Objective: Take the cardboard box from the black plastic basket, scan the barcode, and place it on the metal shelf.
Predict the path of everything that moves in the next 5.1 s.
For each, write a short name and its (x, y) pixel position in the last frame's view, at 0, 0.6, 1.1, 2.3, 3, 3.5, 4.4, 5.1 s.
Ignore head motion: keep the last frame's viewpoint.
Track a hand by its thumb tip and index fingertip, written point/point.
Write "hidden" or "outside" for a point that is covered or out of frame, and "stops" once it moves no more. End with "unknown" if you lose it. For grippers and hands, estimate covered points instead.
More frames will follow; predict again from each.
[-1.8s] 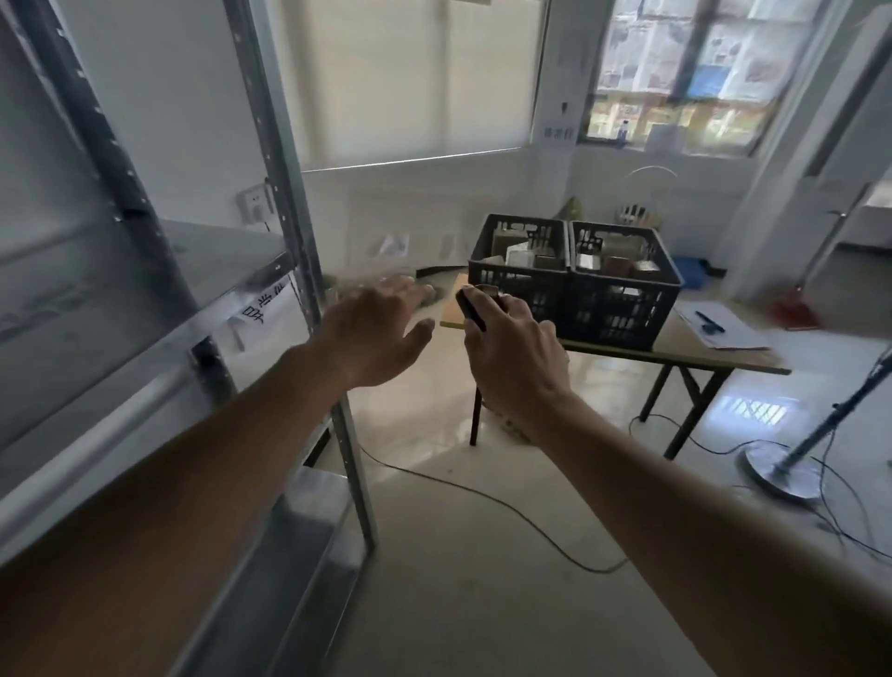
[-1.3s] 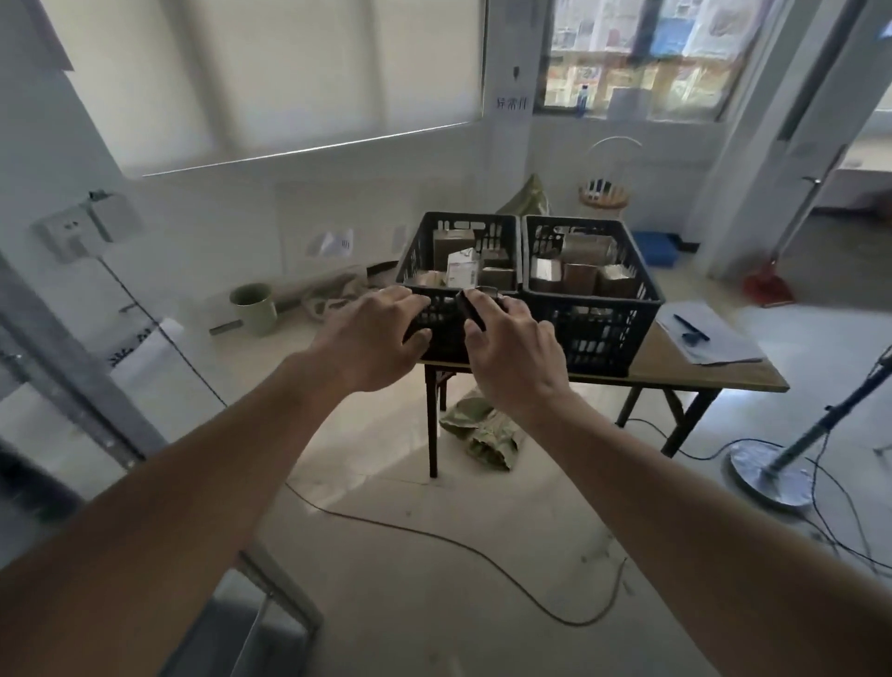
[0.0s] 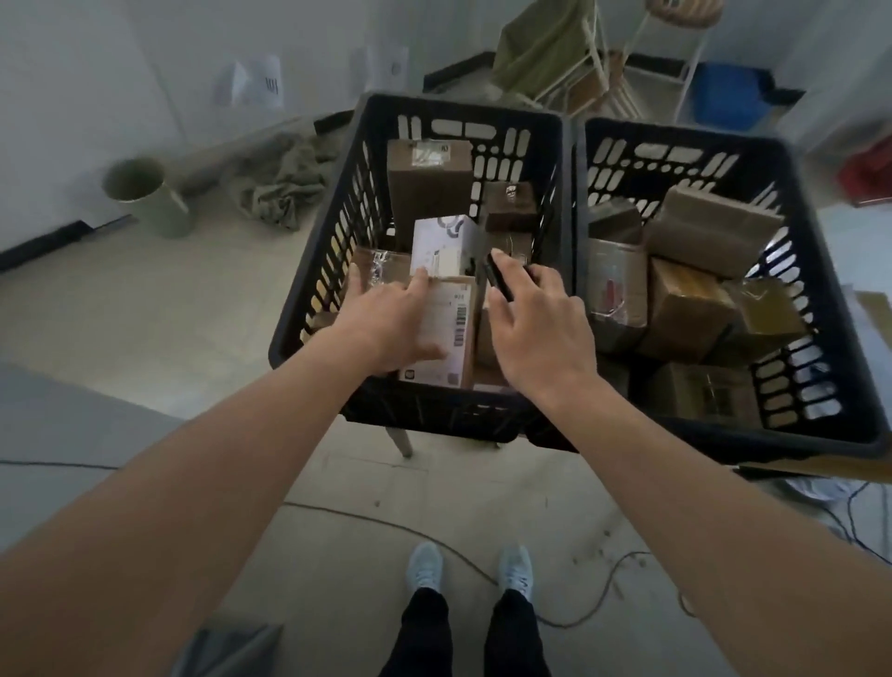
black handheld barcode scanner: (499, 276) (516, 256) (502, 248) (514, 239) (490, 27) hidden hidden hidden
flat brown box with large shipping label: (439, 331) (452, 322) (433, 239) (395, 126) (386, 106) (346, 53) hidden hidden
left hand: (449, 348)/(424, 261) (449, 303)/(445, 265) (419, 211)/(419, 144) (345, 139)/outside outside outside unknown
right hand: (491, 287)/(499, 244) (512, 268)/(516, 226) (488, 244)/(480, 200) (494, 239)/(464, 191) (484, 28)/outside outside unknown

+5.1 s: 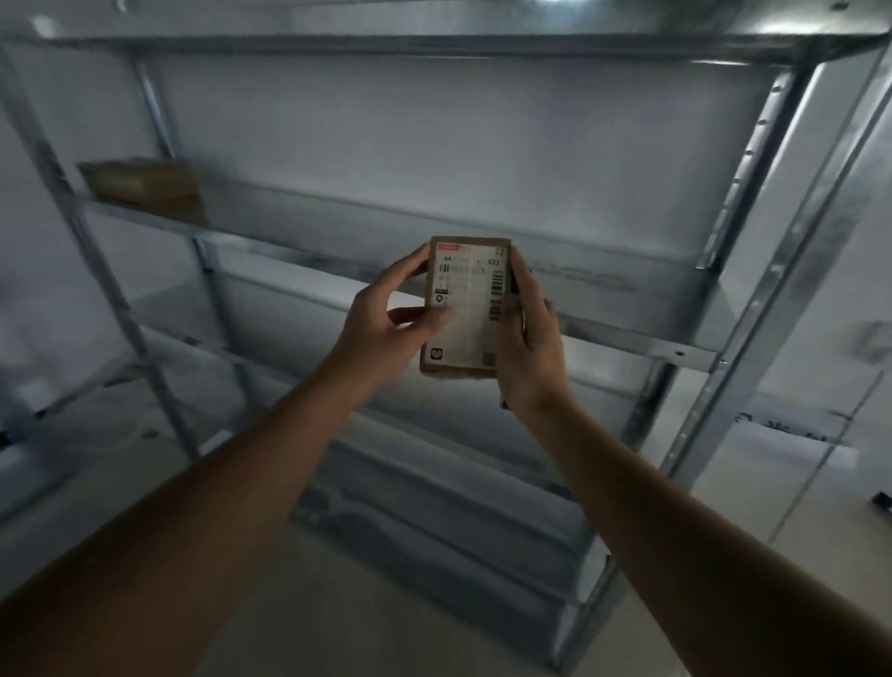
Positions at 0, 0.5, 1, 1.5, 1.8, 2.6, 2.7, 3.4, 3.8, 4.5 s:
black handheld barcode scanner: hidden hidden hidden (173, 150) (181, 154) (197, 198) (198, 204) (214, 215) (209, 181) (227, 189)
flat brown box with large shipping label: (466, 307) (323, 235) (179, 195) (128, 161) (142, 153) (145, 159) (146, 164) (159, 183) (151, 178) (135, 176)
left hand: (450, 307)/(432, 245) (312, 248)/(282, 194) (178, 214)/(148, 164) (133, 180)/(113, 135) (146, 168)/(136, 134) (166, 168)/(179, 158) (167, 171)/(179, 162) (174, 181)/(182, 180) (178, 179)/(189, 168) (204, 190)/(225, 178)
right hand: (514, 298)/(514, 252) (360, 225)/(355, 192) (221, 189)/(217, 159) (169, 162)/(167, 134) (174, 150)/(173, 127) (189, 166)/(195, 153) (190, 172)/(197, 159) (201, 191)/(211, 185) (202, 180)/(212, 164) (217, 189)/(234, 180)

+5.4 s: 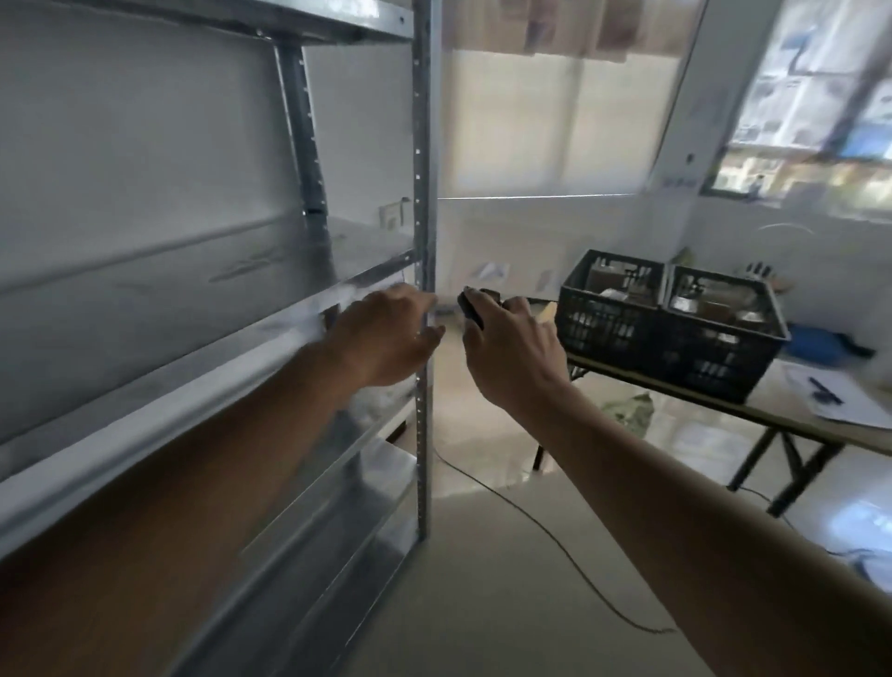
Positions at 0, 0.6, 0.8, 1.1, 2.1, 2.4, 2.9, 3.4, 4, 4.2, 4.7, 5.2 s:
black handheld barcode scanner: (472, 309) (636, 269) (663, 266) (672, 261) (640, 270) (642, 269) (646, 252) (649, 246) (646, 244) (645, 243) (638, 242) (628, 221)
white and black printed box: hidden (617, 292) (617, 292) (617, 292) (616, 300) (615, 299) (618, 275) (620, 249) (628, 232) (624, 228) (614, 222) (609, 200)
left hand: (441, 326)/(431, 303) (606, 275)/(599, 269) (634, 273)/(627, 262) (641, 272)/(634, 263) (625, 300)/(614, 294) (624, 300)/(608, 279) (620, 268)/(599, 254) (620, 249)/(601, 241) (617, 234)/(619, 216) (611, 233)/(614, 214) (600, 228)/(603, 207) (603, 208)/(587, 197)
right hand: (465, 318)/(463, 284) (635, 271)/(642, 252) (661, 267)/(665, 253) (671, 261)/(674, 250) (639, 270)/(641, 266) (641, 268)/(643, 264) (646, 252)/(647, 247) (649, 244)/(649, 240) (644, 242)/(636, 237) (645, 241)/(635, 239) (637, 240)/(628, 237) (631, 211)/(635, 203)

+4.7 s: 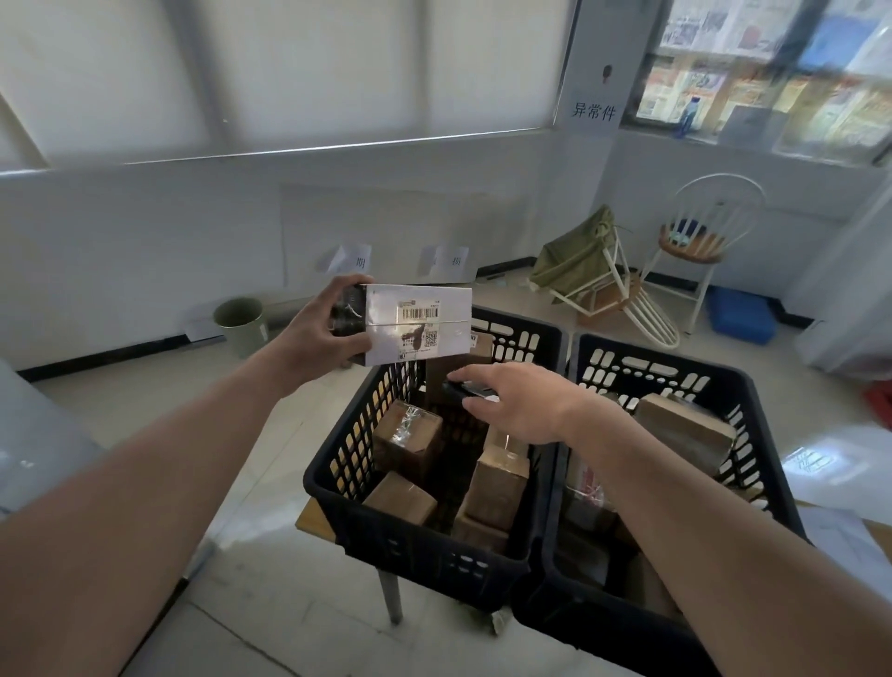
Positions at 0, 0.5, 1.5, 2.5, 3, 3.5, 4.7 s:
black handheld barcode scanner: (471, 391) (447, 318) (339, 298) hidden hidden hidden hidden
white and black printed box: (410, 322) (379, 271) (262, 371) hidden hidden hidden hidden
left hand: (374, 342)/(376, 283) (354, 312)/(314, 264) (181, 414)/(157, 377) unknown
right hand: (464, 394)/(447, 367) (450, 293)/(465, 262) (326, 311)/(334, 242) unknown

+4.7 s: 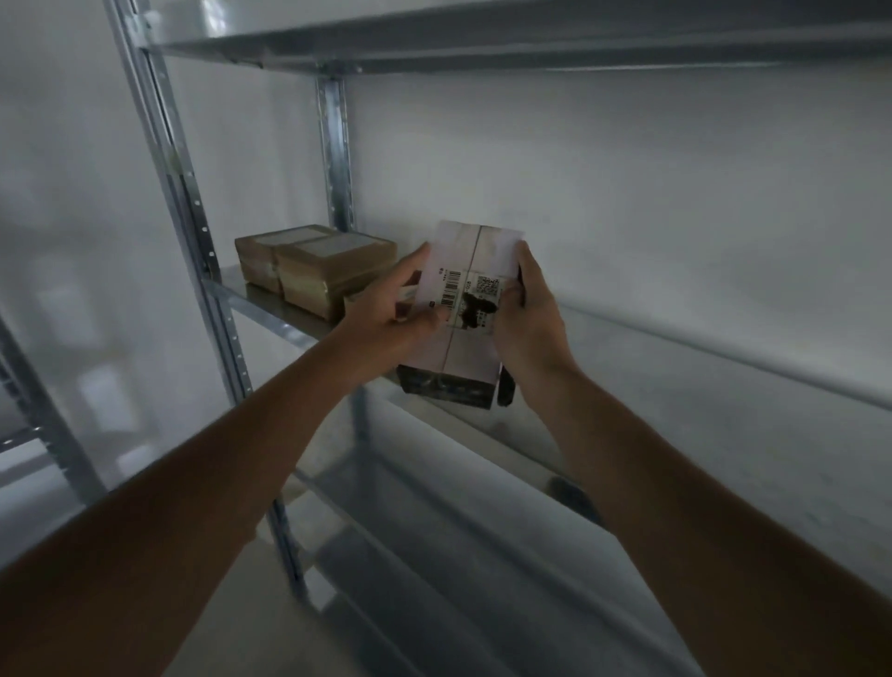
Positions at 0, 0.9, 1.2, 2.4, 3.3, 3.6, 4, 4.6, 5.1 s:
black handheld barcode scanner: (507, 377) (505, 361) (506, 363) outside hidden hidden hidden hidden hidden
white and black printed box: (461, 313) (423, 313) (428, 311) (435, 343) hidden hidden hidden hidden hidden
left hand: (442, 313)/(427, 249) (451, 289)/(466, 274) (451, 293)/(456, 300) outside unknown
right hand: (515, 278)/(521, 240) (507, 300)/(522, 279) (505, 300)/(522, 276) outside unknown

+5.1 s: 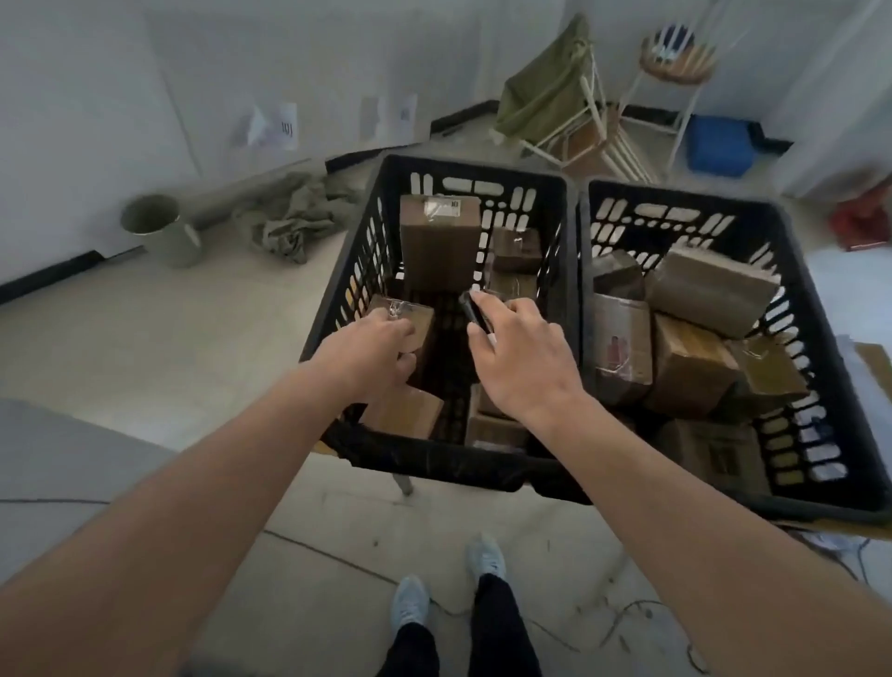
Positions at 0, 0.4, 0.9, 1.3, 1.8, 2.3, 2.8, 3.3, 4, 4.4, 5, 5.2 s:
black handheld barcode scanner: (477, 314) (458, 280) (476, 261) (486, 271) (482, 248) (482, 241) (480, 264) (460, 293) (442, 306) (436, 306) (446, 306) (456, 309)
taped brown box with small label: (401, 328) (404, 324) (437, 316) (446, 328) (441, 292) (431, 217) (406, 179) (377, 162) (350, 160) (346, 164) (363, 174) (368, 175)
left hand: (415, 353)/(411, 332) (427, 345)/(392, 295) (438, 356)/(431, 293) (456, 327)/(448, 302) (438, 293)/(416, 258) (417, 256)/(382, 180) (370, 228)/(343, 123) (337, 220)/(304, 96) (314, 220)/(270, 91) (301, 221)/(263, 98) (314, 222)/(273, 106) (322, 224)/(277, 106)
right hand: (472, 319)/(475, 283) (456, 283)/(455, 260) (473, 263)/(473, 238) (483, 274)/(483, 249) (478, 253)/(481, 221) (480, 240)/(463, 202) (470, 269)/(444, 230) (449, 304)/(419, 260) (428, 319)/(401, 273) (422, 321)/(395, 272) (433, 318)/(405, 270) (443, 323)/(411, 272)

